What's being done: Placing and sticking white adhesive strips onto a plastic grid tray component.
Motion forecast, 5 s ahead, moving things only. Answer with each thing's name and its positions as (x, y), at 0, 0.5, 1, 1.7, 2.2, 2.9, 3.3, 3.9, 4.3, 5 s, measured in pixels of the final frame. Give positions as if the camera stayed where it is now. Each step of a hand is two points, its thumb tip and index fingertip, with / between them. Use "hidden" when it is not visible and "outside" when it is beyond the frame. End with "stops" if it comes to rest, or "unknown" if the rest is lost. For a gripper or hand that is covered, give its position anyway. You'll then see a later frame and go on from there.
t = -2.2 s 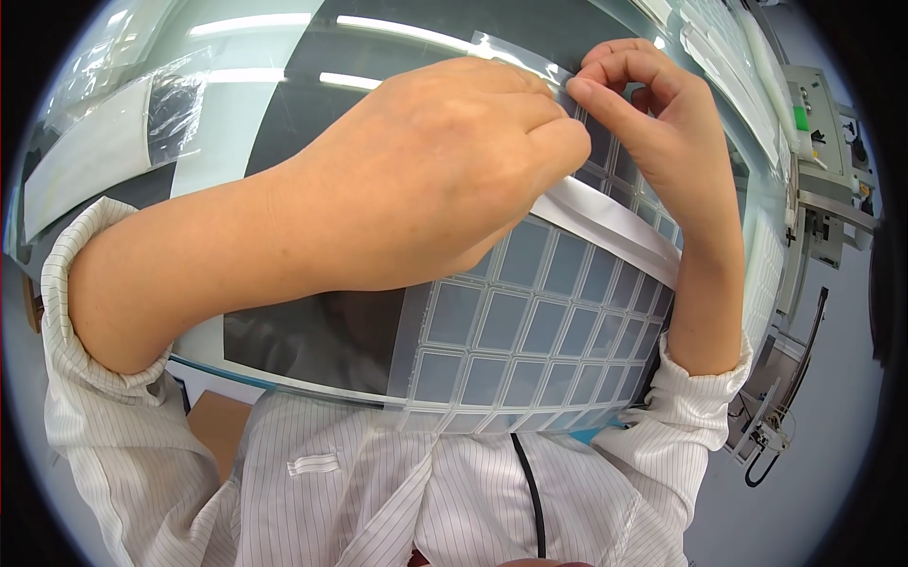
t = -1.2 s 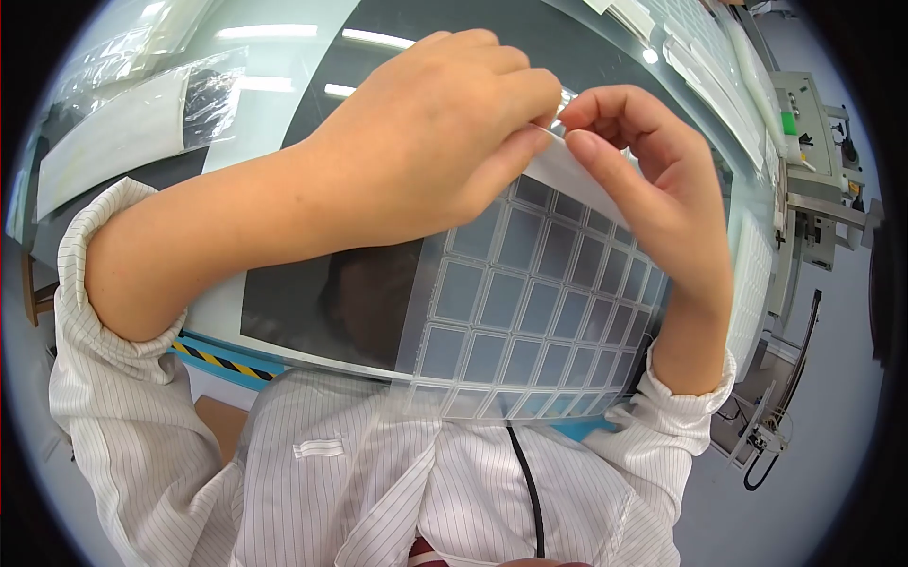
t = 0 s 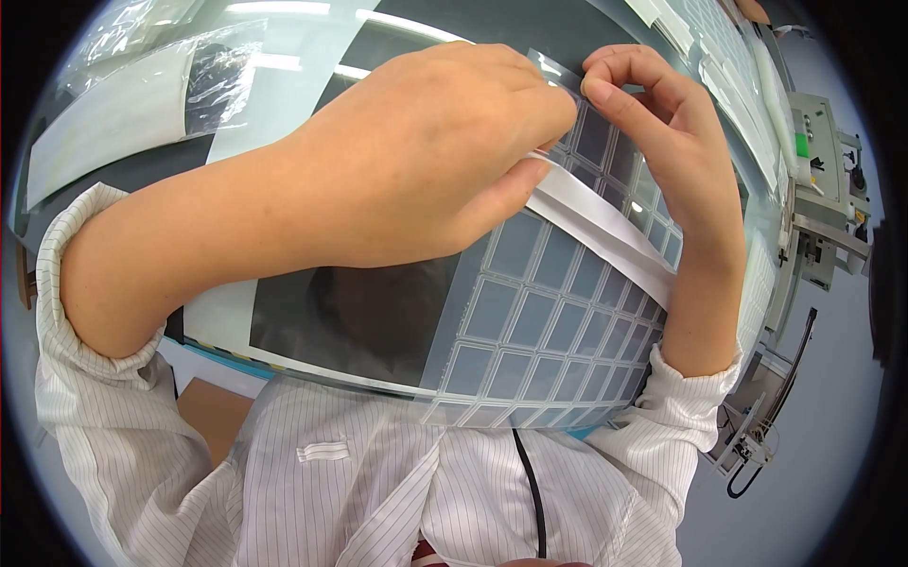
white adhesive backing strip: (596, 224) (592, 217) (593, 214) (593, 215) (587, 198) (587, 281) (584, 280) (589, 282) (587, 282) (593, 235)
left hand: (509, 160)/(526, 141) (502, 158)/(516, 141) (507, 158)/(519, 139) (539, 148)/(531, 129) (531, 168)/(523, 136) (474, 239)/(508, 225) (472, 240)/(506, 226) (481, 238)/(507, 225) (482, 236)/(500, 228) (525, 195)/(515, 171)
right hand: (595, 89)/(592, 89) (581, 89)/(583, 88) (578, 87)/(584, 91) (567, 76)/(576, 67) (595, 163)/(592, 152) (575, 145)/(573, 143) (567, 148)/(570, 145) (572, 145)/(576, 140) (571, 142)/(573, 140) (590, 218)/(595, 197)

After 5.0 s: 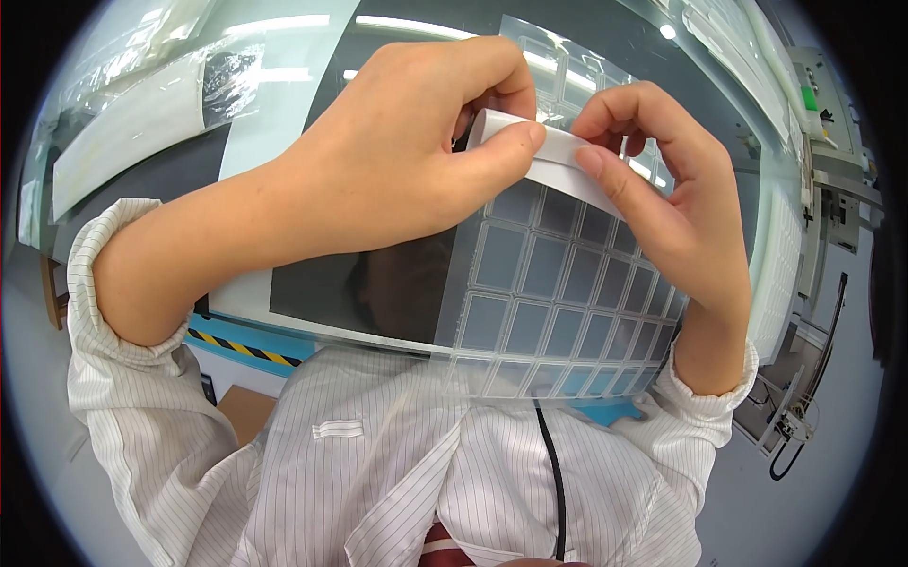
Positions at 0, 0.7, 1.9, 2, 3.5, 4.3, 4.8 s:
clear plastic grid tray sheet: (575, 224) (575, 224) (575, 224) (575, 224) (575, 224) (528, 219) (558, 219)
white adhesive backing strip: (589, 173) (605, 219) (610, 219) (610, 219) (560, 182) (587, 234) (618, 232)
left hand: (515, 142)/(503, 122) (531, 180)/(539, 167) (528, 181)/(532, 169) (528, 181)/(532, 169) (492, 146)/(485, 126) (522, 200)/(512, 185) (536, 186)/(542, 179)
right hand: (584, 158)/(586, 137) (603, 117)/(603, 115) (593, 118)/(601, 117) (593, 117)/(600, 117) (552, 158)/(550, 125) (594, 132)/(592, 128) (603, 118)/(605, 125)

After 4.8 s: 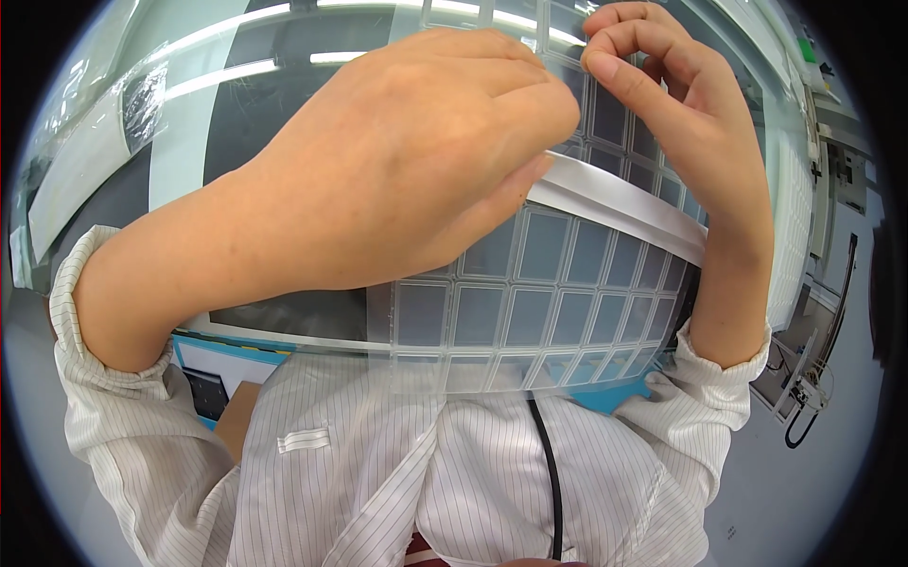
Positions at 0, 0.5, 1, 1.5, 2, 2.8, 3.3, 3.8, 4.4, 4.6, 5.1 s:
clear plastic grid tray sheet: (539, 191) (539, 191) (539, 191) (539, 191) (567, 218) (573, 196) (553, 195) stops
white adhesive backing strip: (619, 203) (634, 212) (639, 214) (636, 218) (649, 213) (674, 232) (663, 219) (667, 222) (658, 219) (662, 220) (663, 191)
left hand: (508, 151)/(512, 142) (539, 167)/(521, 155) (544, 173)/(529, 155) (545, 175)/(531, 158) (556, 156)/(549, 140) (596, 167)/(606, 159) (567, 156)/(578, 151) (593, 154)/(593, 138) (592, 147)/(608, 127) (598, 154)/(618, 128) (612, 134)/(620, 127)
right hand: (587, 61)/(591, 70) (599, 68)/(604, 71) (594, 65)/(606, 71) (607, 67)/(607, 71) (631, 62)/(621, 56) (659, 88)/(658, 87) (632, 80)/(640, 89) (630, 84)/(642, 90) (627, 77)/(627, 84) (627, 79)/(631, 78) (652, 104)/(645, 93)

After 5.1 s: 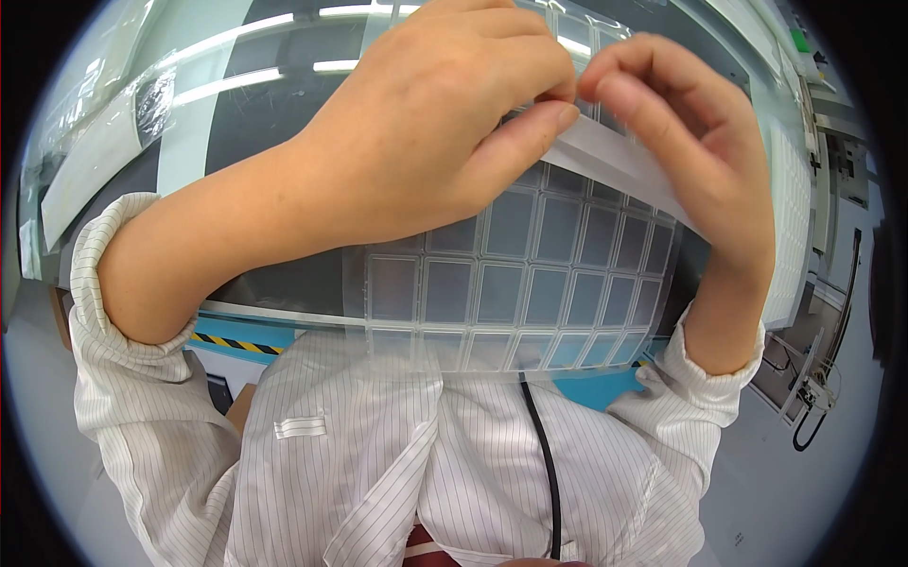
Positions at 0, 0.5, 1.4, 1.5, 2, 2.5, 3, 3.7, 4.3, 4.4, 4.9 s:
white adhesive backing strip: (621, 162) (640, 160) (662, 196) (661, 196) (666, 196) (656, 193) (659, 193) (651, 191) (660, 172) (648, 176) (672, 185)
left hand: (567, 113)/(571, 104) (572, 131)/(581, 121) (576, 158)/(583, 147) (576, 159)/(582, 147) (575, 164)/(582, 153) (572, 157)/(569, 147) (595, 156)/(594, 145) (590, 151)/(599, 136) (585, 135)/(597, 116) (551, 132)/(550, 116) (582, 127)/(594, 120)
right hand: (610, 83)/(605, 76) (641, 93)/(639, 84) (629, 89)/(635, 98) (629, 89)/(635, 97) (627, 92)/(637, 93) (624, 81)/(629, 92) (625, 88)/(636, 92) (622, 81)/(625, 82) (640, 88)/(638, 79) (630, 112)/(624, 92) (698, 117)/(691, 113)

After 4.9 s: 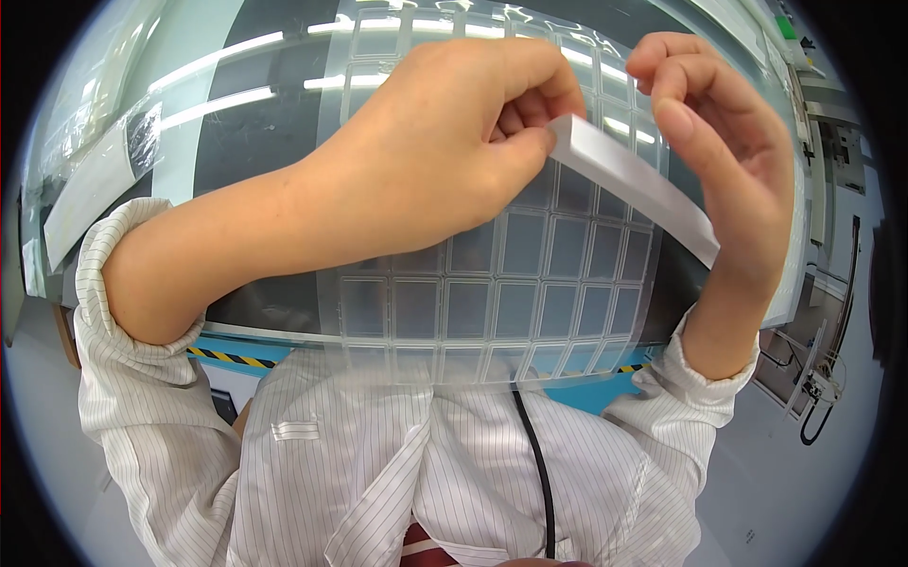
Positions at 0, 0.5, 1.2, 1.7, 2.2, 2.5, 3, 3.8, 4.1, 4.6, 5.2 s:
white adhesive backing strip: (638, 184) (652, 207) (641, 202) (640, 198) (637, 197) (635, 198) (633, 199) (628, 188) (615, 87) (632, 1) outside
left hand: (540, 135)/(554, 125) (574, 163)/(580, 153) (566, 142)/(598, 133) (549, 156)/(580, 128) (554, 144)/(594, 132) (553, 142)/(592, 133) (550, 145)/(580, 134) (536, 133)/(582, 132) outside outside outside
right hand: (661, 111)/(655, 107) (630, 104)/(638, 110) (610, 100)/(624, 103) (610, 98)/(617, 103) (603, 104)/(614, 101) (606, 103)/(616, 101) (608, 91)/(610, 101) (622, 67)/(631, 65) (654, 96)/(632, 109) (731, 75)/(739, 72) (733, 22)/outside

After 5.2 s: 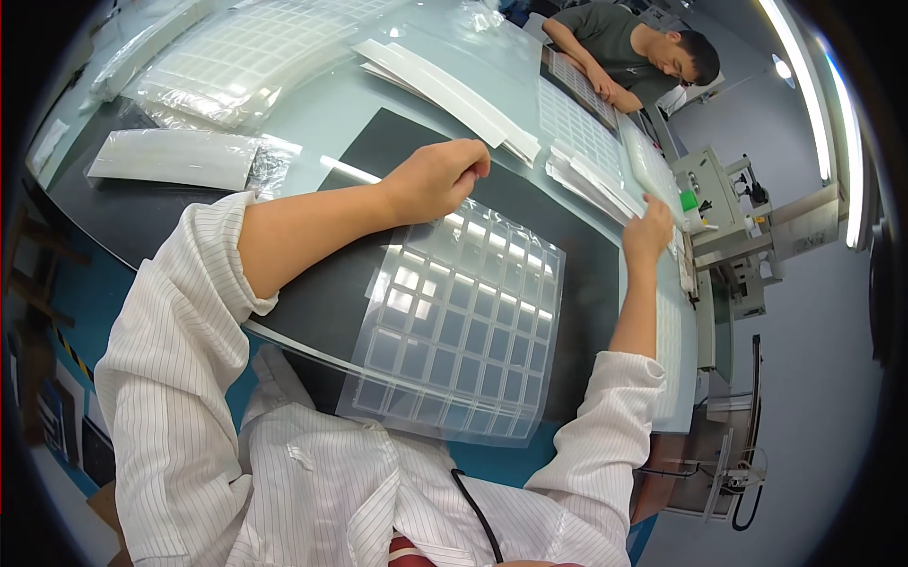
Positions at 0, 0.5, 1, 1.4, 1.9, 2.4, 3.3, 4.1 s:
white adhesive backing strip: (457, 96) (448, 82) (442, 114) (444, 156) (465, 164) (474, 189) (474, 165) (483, 185)
left hand: (473, 174)/(481, 170) (488, 169)/(491, 167) (517, 203)/(527, 203) (526, 224)/(532, 234) (491, 199)/(494, 207) (490, 216)/(491, 216) (485, 195)/(488, 201) (488, 198)/(488, 195)
right hand: (637, 216)/(645, 196) (511, 141)/(514, 135) (530, 230)/(531, 213) (528, 238)/(536, 213) (507, 241)/(501, 221) (494, 237)/(504, 224) (501, 237)/(534, 208) (494, 249)/(486, 250)

